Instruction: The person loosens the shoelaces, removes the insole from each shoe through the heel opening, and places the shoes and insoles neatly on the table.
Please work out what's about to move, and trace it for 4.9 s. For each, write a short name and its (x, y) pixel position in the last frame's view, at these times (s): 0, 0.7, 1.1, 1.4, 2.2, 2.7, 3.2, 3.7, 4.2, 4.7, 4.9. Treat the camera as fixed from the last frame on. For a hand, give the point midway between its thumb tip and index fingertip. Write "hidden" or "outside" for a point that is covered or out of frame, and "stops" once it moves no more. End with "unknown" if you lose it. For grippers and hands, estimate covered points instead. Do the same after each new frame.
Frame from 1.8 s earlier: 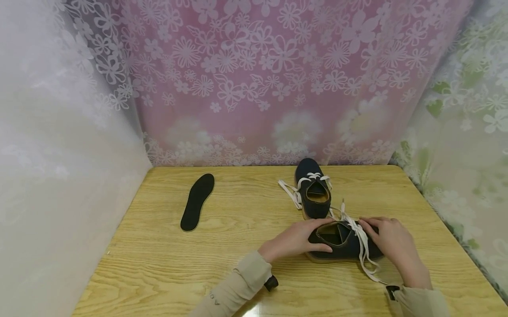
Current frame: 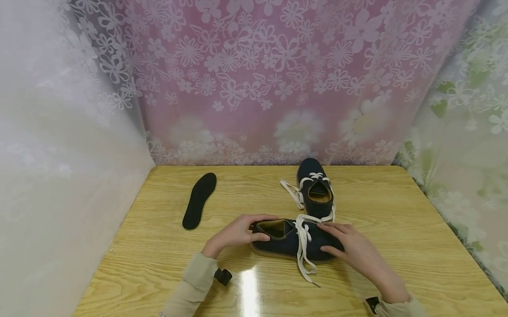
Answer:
navy canvas shoe: (296, 240) (273, 235) (271, 233) (269, 232) (263, 227) stops
white shoelace: (302, 234) (280, 229) (277, 227) (274, 227) (268, 223) (268, 222) (269, 221) (265, 222) (262, 221) stops
left hand: (280, 227) (258, 223) (255, 222) (253, 222) (248, 217) (260, 218) (271, 225) (263, 216) (262, 214) (251, 196) (256, 201)
right hand: (324, 236) (303, 237) (299, 232) (294, 231) (283, 223) (277, 221) stops

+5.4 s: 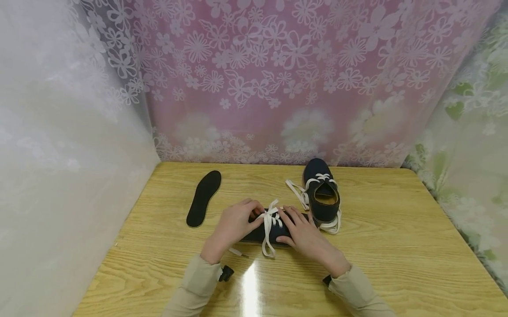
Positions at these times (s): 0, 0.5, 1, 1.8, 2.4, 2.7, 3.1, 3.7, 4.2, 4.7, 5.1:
left hand: (269, 217) (269, 211) (257, 193) (268, 205) (243, 181) (256, 189) (273, 215) (267, 214) (274, 182) (265, 208) (267, 197)

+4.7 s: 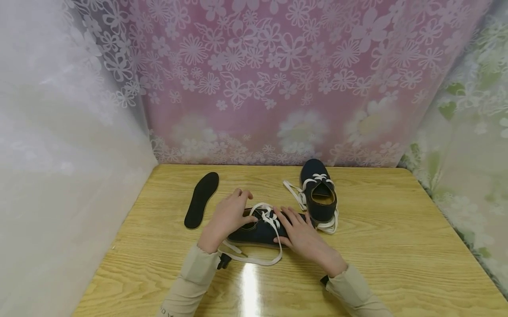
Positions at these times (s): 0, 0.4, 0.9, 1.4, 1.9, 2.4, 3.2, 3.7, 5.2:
white shoelace: (268, 218) (272, 214) (272, 216) (269, 220) (271, 220) (273, 222) (276, 227) (276, 231) (269, 226)
left hand: (262, 208) (264, 197) (275, 203) (270, 217) (271, 216) (276, 220) (279, 221) (283, 222) (276, 212)

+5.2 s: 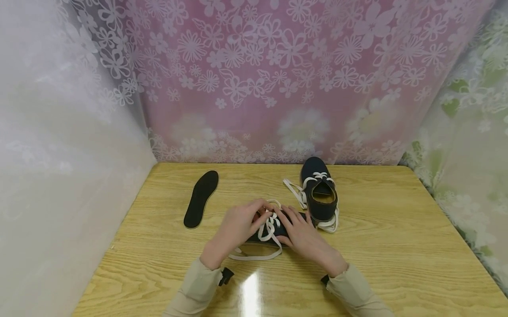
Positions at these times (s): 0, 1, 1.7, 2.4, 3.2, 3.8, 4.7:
white shoelace: (269, 226) (265, 220) (269, 224) (266, 223) (267, 224) (264, 221) (269, 242)
left hand: (276, 212) (255, 194) (267, 219) (259, 199) (265, 212) (251, 190) (285, 220)

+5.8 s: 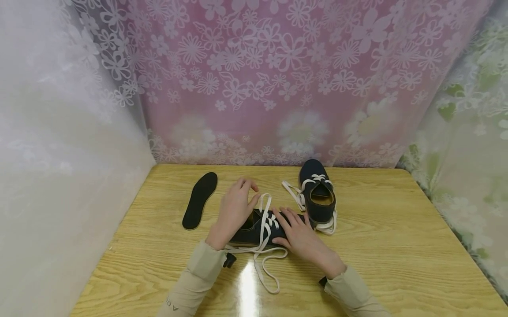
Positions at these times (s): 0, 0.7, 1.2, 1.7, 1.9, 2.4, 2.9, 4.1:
left hand: (264, 195) (267, 200) (266, 220) (267, 192) (270, 191) (266, 221) (265, 186) (254, 220)

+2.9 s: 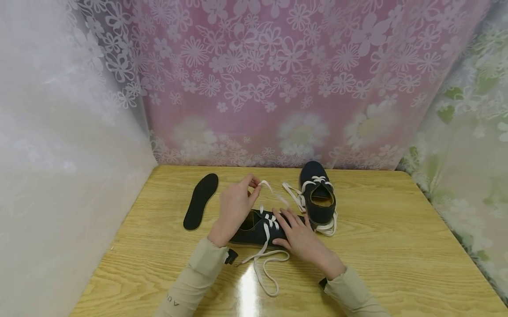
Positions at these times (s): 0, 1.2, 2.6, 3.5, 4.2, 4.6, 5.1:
black insole: hidden hidden hidden (248, 223) (237, 215) (242, 220) (239, 222)
left hand: (266, 187) (255, 220) (253, 215) (254, 214) (238, 198) (254, 221) (248, 224)

